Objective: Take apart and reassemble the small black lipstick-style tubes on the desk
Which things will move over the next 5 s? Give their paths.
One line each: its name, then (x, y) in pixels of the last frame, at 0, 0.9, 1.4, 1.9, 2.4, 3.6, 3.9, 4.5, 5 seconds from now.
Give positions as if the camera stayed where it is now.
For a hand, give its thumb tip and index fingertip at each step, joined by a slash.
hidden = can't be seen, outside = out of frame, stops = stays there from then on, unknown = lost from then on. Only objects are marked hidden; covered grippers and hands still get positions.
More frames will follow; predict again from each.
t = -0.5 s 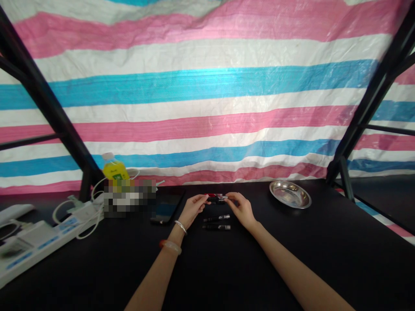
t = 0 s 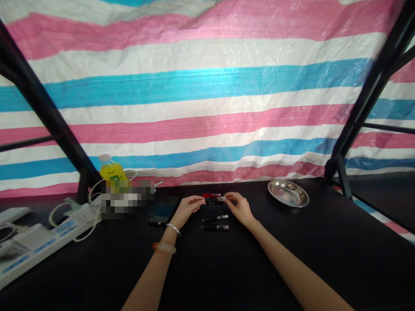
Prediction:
black pen-like tube with silver end: (215, 200) (214, 206) (214, 209) stops
left hand: (206, 200)/(205, 200) (205, 207)/(205, 207) (205, 206)/(204, 209) (207, 203)/(207, 203) (211, 203)/(211, 201) stops
right hand: (225, 200)/(223, 198) (224, 206)/(224, 205) (226, 207)/(224, 208) (225, 202)/(224, 201) (222, 203)/(220, 201) stops

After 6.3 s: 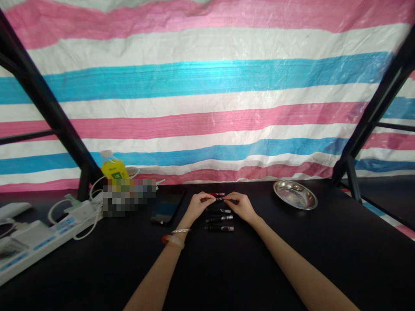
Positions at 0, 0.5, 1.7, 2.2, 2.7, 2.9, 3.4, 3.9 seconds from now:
black pen-like tube with silver end: (217, 200) (217, 200) (217, 198) (217, 197) (215, 193) (216, 193) (217, 194) (199, 184)
left hand: (215, 199)/(215, 200) (216, 199)/(215, 200) (216, 197)/(216, 196) (216, 201)/(215, 199) (213, 196)/(212, 193) (213, 197)/(212, 193) (215, 197)/(214, 193) (199, 186)/(202, 187)
right hand: (225, 200)/(222, 200) (226, 200)/(222, 199) (231, 191)/(229, 190) (234, 188)/(232, 187) (232, 190)/(232, 189) (232, 191)/(231, 189) (230, 194)/(226, 189) (228, 196)/(225, 188)

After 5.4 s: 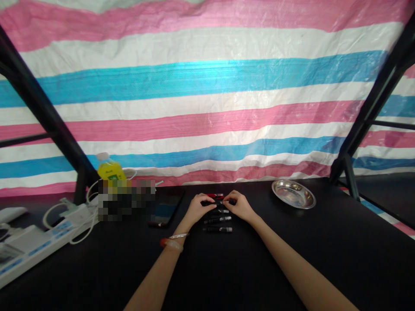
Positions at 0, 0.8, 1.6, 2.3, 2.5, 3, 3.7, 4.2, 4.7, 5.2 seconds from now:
left hand: (216, 205)/(215, 203) (208, 199)/(209, 198) (210, 200)/(210, 200) (213, 199)/(215, 198) (214, 199)/(217, 199) (216, 198)/(217, 194) (208, 198)/(210, 196) (204, 189)/(205, 190) stops
right hand: (224, 202)/(223, 203) (226, 199)/(221, 196) (226, 199)/(224, 199) (224, 198)/(221, 197) (224, 199)/(221, 197) (224, 200)/(221, 198) (228, 194)/(228, 194) (227, 196)/(226, 195) stops

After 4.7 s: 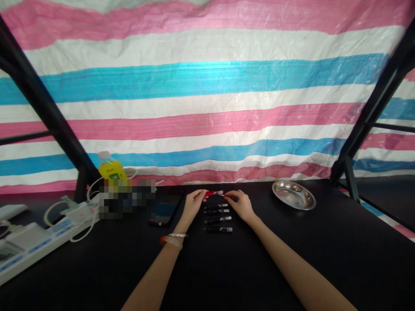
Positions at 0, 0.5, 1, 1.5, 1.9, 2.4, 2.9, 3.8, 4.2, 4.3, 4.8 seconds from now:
red pen-like tube with silver end: (213, 194) (213, 194) (213, 194) (213, 194) (213, 193) (213, 194) (204, 188) (219, 194) (220, 196) (220, 197) (216, 201)
left hand: (206, 191)/(208, 191) (206, 191)/(208, 192) (207, 191)/(209, 192) (207, 191)/(209, 192) (206, 190)/(208, 191) (208, 191)/(209, 192) (202, 188)/(202, 190) (214, 198)/(213, 193) (211, 196)/(211, 194) stops
right hand: (226, 197)/(225, 196) (227, 197)/(225, 195) (226, 198)/(225, 196) (226, 197)/(225, 196) (227, 196)/(225, 195) (228, 195)/(225, 194) (228, 196)/(224, 185) (229, 193)/(227, 189) (229, 192)/(228, 190) (229, 193)/(227, 191) (227, 197)/(224, 199)

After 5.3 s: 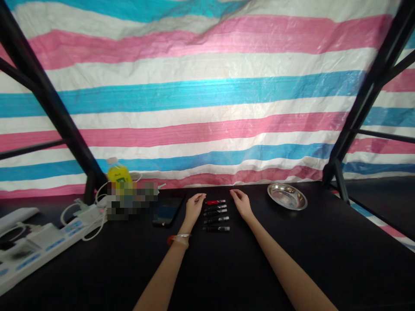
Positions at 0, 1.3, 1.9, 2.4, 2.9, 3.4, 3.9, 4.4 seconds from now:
left hand: (205, 195)/(206, 195) (232, 219)/(232, 230) (231, 221)/(230, 216) (236, 221)/(236, 215) (217, 221)/(219, 220) (213, 233)/(210, 230) (210, 230)/(208, 228) (204, 228)/(203, 226)
right hand: (232, 191)/(231, 193) (238, 214)/(243, 227) (233, 219)/(230, 218) (236, 220)/(230, 219) (237, 222)/(236, 222) (259, 223)/(257, 221) (266, 220)/(259, 213) (264, 219)/(257, 213)

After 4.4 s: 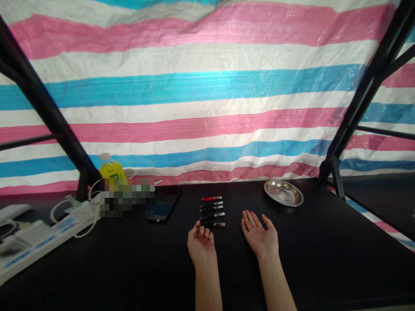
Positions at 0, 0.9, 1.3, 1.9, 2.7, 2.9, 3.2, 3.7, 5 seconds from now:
black pen-like tube with silver end: (213, 225) (213, 225) (213, 225) (216, 229) (221, 218) (222, 219) (221, 219) (205, 225) (209, 224)
left hand: (199, 225)/(198, 223) (199, 223)/(199, 222) (208, 224)/(207, 217) (213, 228)/(211, 219) (225, 213)/(220, 212) (223, 213)/(218, 211) (220, 213)/(215, 211) (211, 223)/(209, 220) (224, 229)/(226, 225)
right hand: (259, 216)/(253, 210) (254, 216)/(251, 209) (239, 214)/(237, 209) (220, 230)/(220, 229) (223, 216)/(224, 223) (223, 216)/(223, 221) (224, 218)/(224, 218) (230, 215)/(230, 215) (219, 221)/(216, 225)

